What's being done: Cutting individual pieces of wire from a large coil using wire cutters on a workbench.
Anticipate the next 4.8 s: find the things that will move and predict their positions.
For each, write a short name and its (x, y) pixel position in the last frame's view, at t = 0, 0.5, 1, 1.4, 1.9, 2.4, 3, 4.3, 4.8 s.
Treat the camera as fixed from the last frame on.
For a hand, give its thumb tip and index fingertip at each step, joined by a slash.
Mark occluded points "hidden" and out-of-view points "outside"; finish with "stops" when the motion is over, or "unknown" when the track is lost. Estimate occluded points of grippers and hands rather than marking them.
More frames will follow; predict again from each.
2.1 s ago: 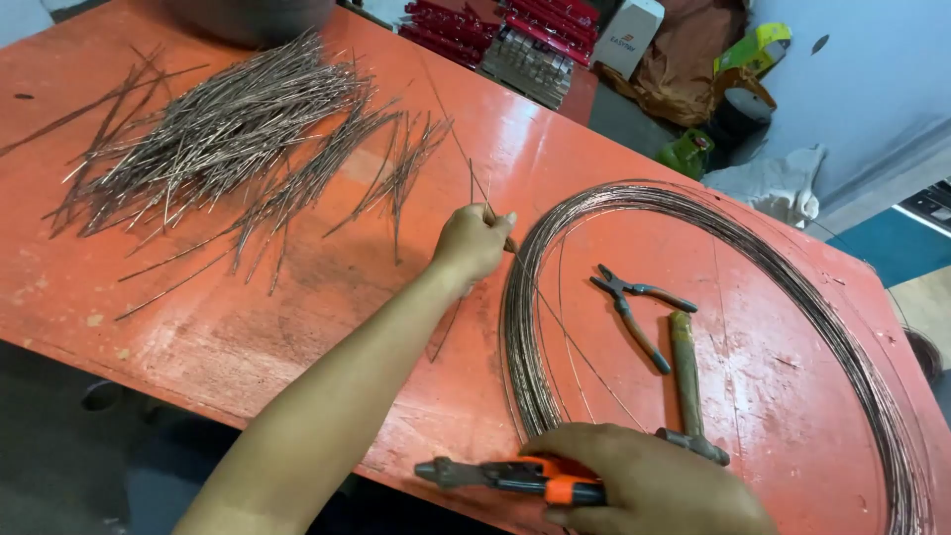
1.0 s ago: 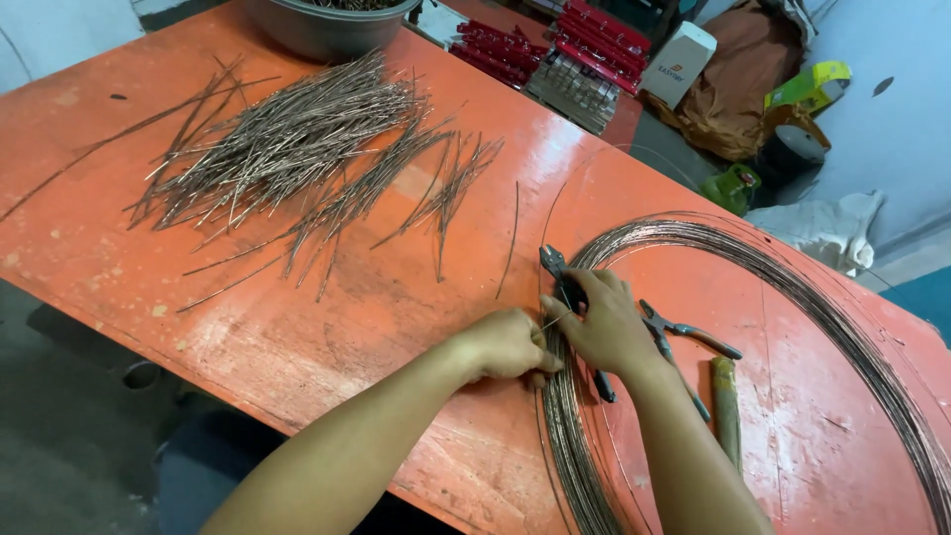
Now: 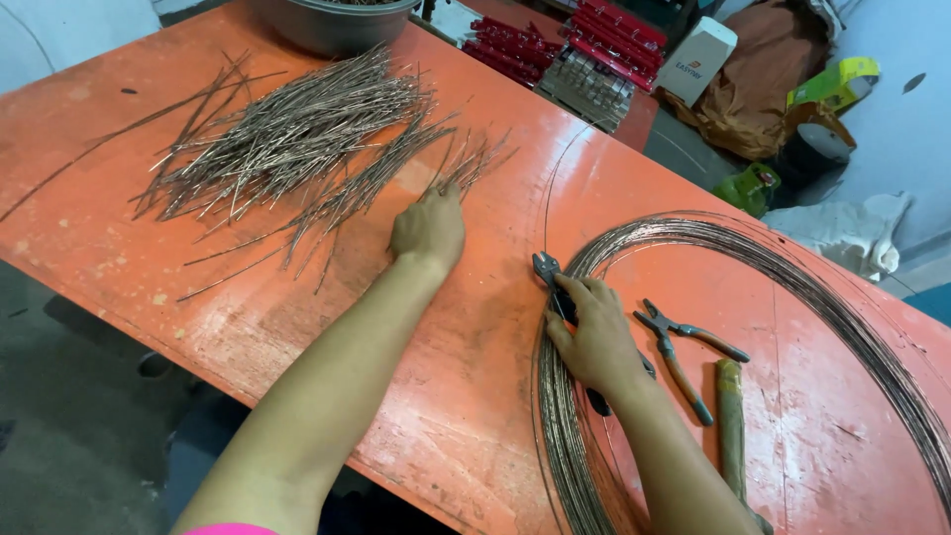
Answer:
orange and black wire cutters: (565, 305) (543, 370) (549, 362) (548, 381) (574, 340) stops
coil of wire with a long free end: (557, 386) (561, 309) (559, 299) (574, 269) (563, 306) (566, 290) (561, 300) stops
short straight measuring wire: hidden hidden hidden hidden (413, 308) (399, 303) (405, 312) (447, 304) (435, 281)
left hand: (456, 209)/(451, 202) (485, 215)/(459, 229) (478, 256)/(474, 262) (500, 303)/(493, 306) (469, 209)/(461, 203) (485, 257)/(476, 256) (474, 256)/(475, 253) (469, 243)/(469, 232) (455, 178)/(470, 184)
right hand: (551, 317)/(557, 281) (535, 389)/(519, 339) (552, 379)/(533, 328) (500, 317)/(507, 300) (488, 447)/(503, 416) (468, 311)/(475, 309) (455, 339)/(455, 337) (451, 348)/(462, 362) (444, 435)/(481, 430)

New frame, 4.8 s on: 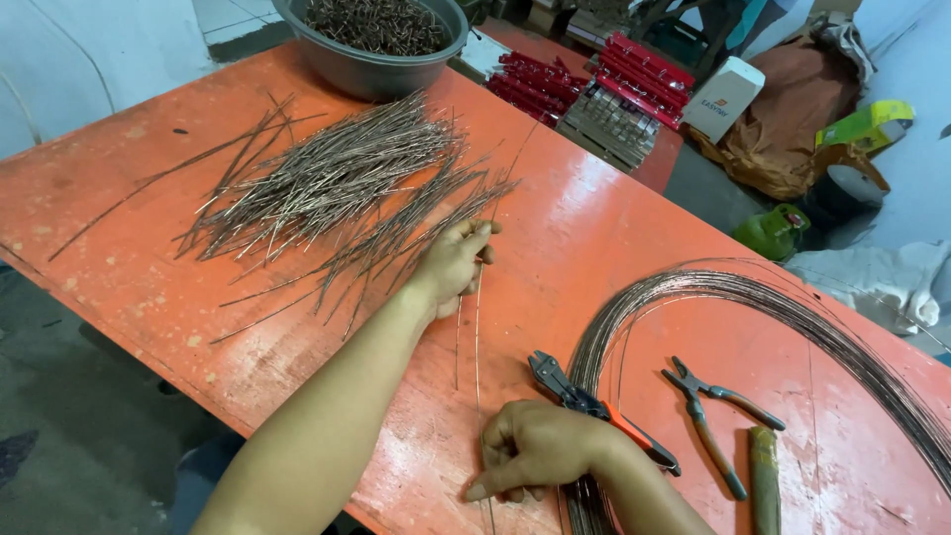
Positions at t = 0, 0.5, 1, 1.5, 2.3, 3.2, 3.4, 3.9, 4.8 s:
orange and black wire cutters: (594, 409) (594, 409) (594, 409) (590, 417) (590, 317) (546, 280) (540, 277) (528, 282) (478, 334)
coil of wire with a long free end: (588, 357) (592, 354) (593, 356) (591, 357) (584, 377) (583, 379) (583, 378) (579, 382) (590, 349)
short straight measuring wire: (459, 327) (446, 330) (434, 345) (435, 345) (418, 333) (411, 328) (426, 325) (434, 328) (419, 305)
left hand: (485, 226)/(499, 232) (492, 240)/(495, 246) (503, 268)/(504, 266) (497, 255)/(507, 256) (496, 271)/(504, 248) (491, 262)/(503, 231) (481, 227)/(499, 219) (481, 223)/(489, 228) (436, 197)/(442, 221)
right hand: (465, 499)/(503, 495) (459, 432)/(474, 445) (482, 399)/(497, 420) (577, 487)/(607, 419) (593, 339)/(575, 306) (546, 311)/(556, 294) (537, 314)/(550, 302) (525, 310)/(538, 303) (466, 389)/(496, 384)

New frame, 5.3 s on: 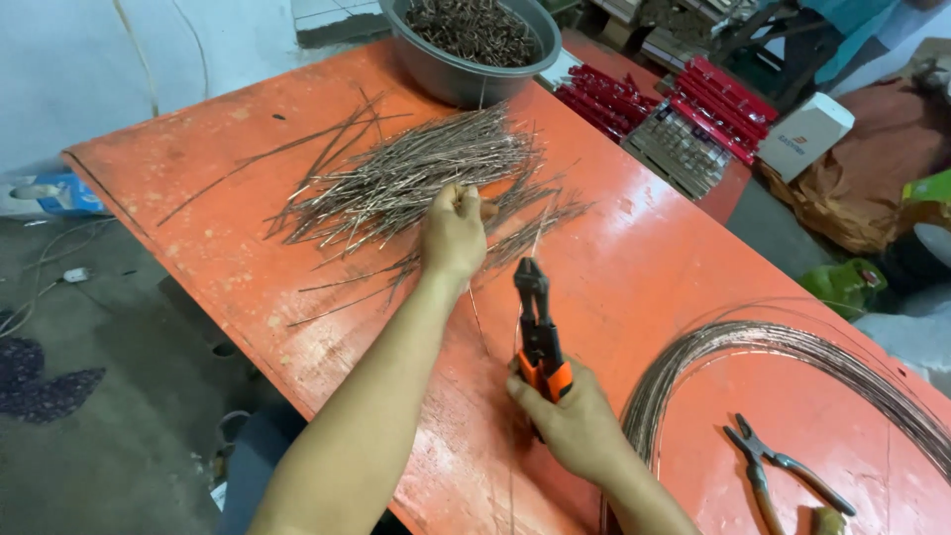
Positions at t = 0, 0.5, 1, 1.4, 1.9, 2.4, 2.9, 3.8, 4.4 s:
orange and black wire cutters: (542, 354) (553, 317) (556, 314) (549, 316) (518, 321) (542, 329) (560, 373) (545, 364) (573, 351)
coil of wire with a long free end: (646, 409) (647, 394) (651, 391) (655, 390) (652, 393) (655, 386) (634, 459) (633, 455) (639, 439)
short straight measuring wire: (475, 305) (402, 301) (324, 297) (488, 312) (482, 299) (476, 286) (472, 294) (472, 292) (475, 278)
thin cut wire piece: (478, 134) (363, 112) (330, 130) hidden hidden hidden hidden hidden hidden
left hand: (469, 189)/(485, 206) (349, 178)/(357, 208) (338, 157)/(304, 147) (532, 226)/(543, 228) (530, 205)/(533, 203) (507, 200)/(517, 204) (503, 203)/(509, 205) (505, 202)/(510, 203) (452, 171)/(460, 169)
right hand: (513, 381)/(525, 392) (520, 344)/(530, 353) (521, 335)/(522, 326) (511, 343)/(520, 338) (492, 356)/(507, 356) (518, 359)/(539, 366) (553, 388)/(557, 384) (549, 377)/(567, 387) (576, 377)/(579, 367)

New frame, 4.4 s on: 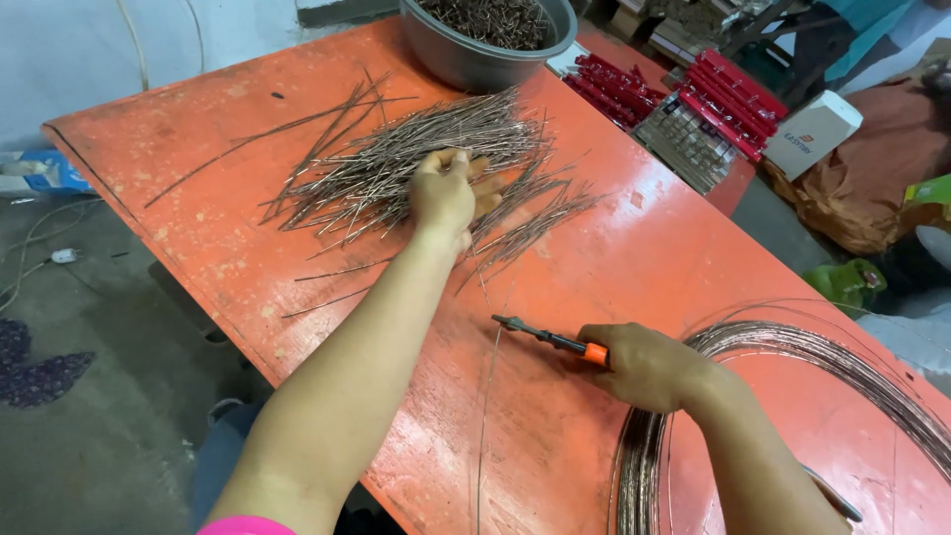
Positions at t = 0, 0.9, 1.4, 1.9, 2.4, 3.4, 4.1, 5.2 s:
orange and black wire cutters: (576, 346) (633, 294) (638, 304) (628, 328) (572, 376) (567, 376) (632, 294) (603, 351)
coil of wire with a long free end: (642, 438) (643, 426) (645, 426) (644, 433) (636, 462) (637, 460) (643, 424) (638, 461)
short straight measuring wire: (475, 267) (557, 368) (541, 375) (481, 308) (484, 302) (491, 299) (543, 353) (460, 344)
left hand: (455, 154)/(463, 153) (567, 273)/(569, 277) (565, 280)/(566, 289) (514, 219)/(522, 231) (511, 214)/(518, 219) (509, 202)/(518, 206) (559, 265)/(565, 270) (475, 243)/(484, 247)
right hand: (579, 373)/(582, 363) (628, 336)/(649, 335) (626, 346)/(658, 349) (615, 363)/(637, 364) (579, 404)/(578, 391) (567, 403)/(575, 389) (616, 334)/(639, 334) (593, 388)/(620, 392)

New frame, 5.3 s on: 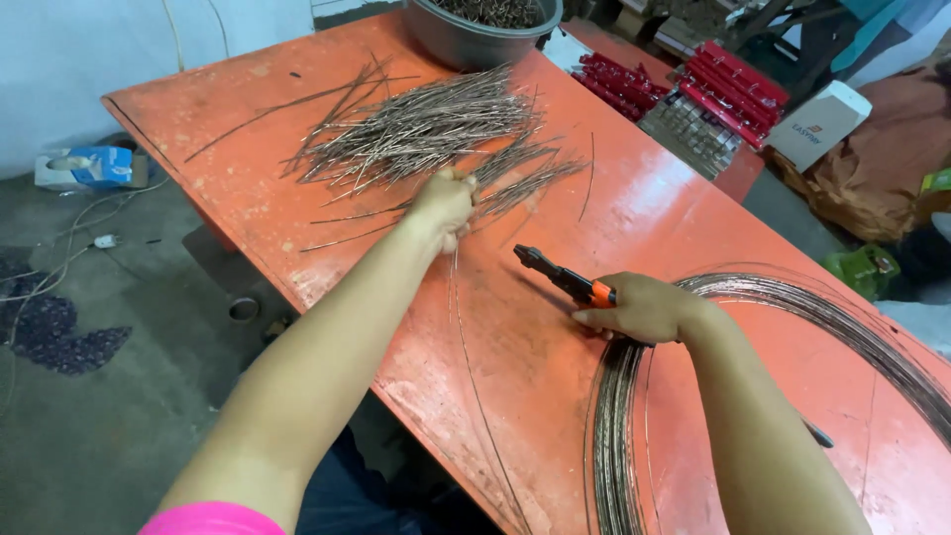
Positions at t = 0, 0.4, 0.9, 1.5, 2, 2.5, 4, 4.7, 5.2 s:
orange and black wire cutters: (582, 288) (572, 302) (572, 312) (568, 312) (599, 265) (584, 256) (572, 308) (564, 308) (592, 288)
short straight measuring wire: (452, 275) (473, 257) (481, 256) (487, 260) (470, 299) (514, 350) (476, 251) (478, 255) (467, 270)
left hand: (470, 179)/(477, 182) (484, 165)/(491, 172) (494, 169)/(502, 177) (502, 174)/(510, 185) (472, 202)/(477, 206) (515, 258)/(520, 261) (475, 158)/(485, 159) (482, 161)/(494, 165) (453, 174)/(458, 178)
right hand: (580, 321)/(597, 326) (579, 337)/(575, 318) (581, 341)/(570, 317) (566, 342)/(562, 321) (605, 294)/(606, 287) (579, 292)/(588, 287) (575, 335)/(562, 316) (569, 331)/(561, 311) (596, 308)/(594, 299)

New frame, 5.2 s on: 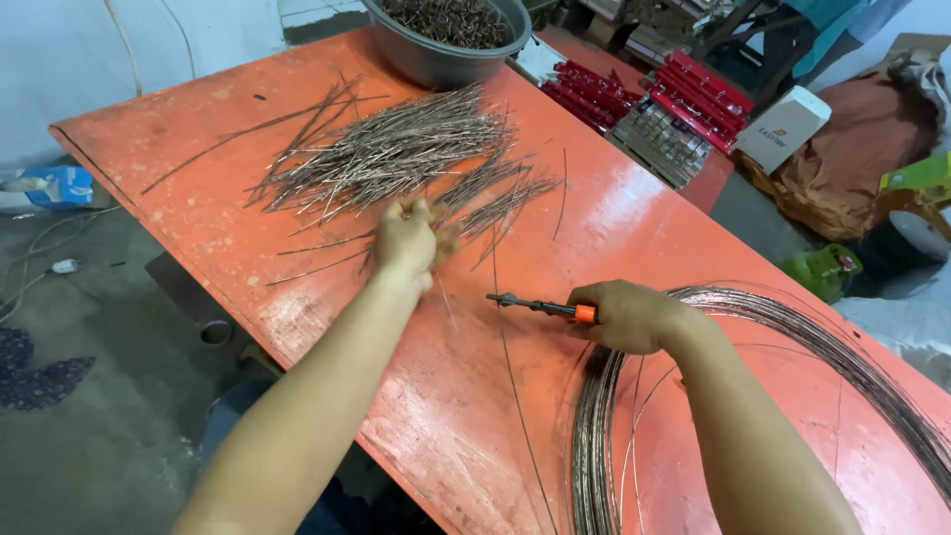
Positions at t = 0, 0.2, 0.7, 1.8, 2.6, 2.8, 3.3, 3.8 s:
orange and black wire cutters: (568, 311) (576, 284) (566, 283) (555, 306) (552, 333) (549, 331) (544, 333) (573, 296)
short straight measuring wire: (443, 294) (458, 322) (498, 396) (443, 289) (454, 285) (453, 284) (464, 282) (444, 283)
left hand: (425, 198)/(431, 201) (475, 276)/(481, 277) (499, 294)/(507, 295) (441, 188)/(451, 191) (451, 191)/(461, 195) (447, 191)/(457, 194) (456, 191)/(466, 195) (431, 186)/(440, 188)
right hand: (572, 332)/(570, 321) (577, 317)/(582, 305) (562, 317)/(573, 309) (557, 337)/(570, 334) (563, 358)/(553, 336) (558, 356)/(546, 332) (552, 357)/(541, 325) (578, 320)/(575, 305)

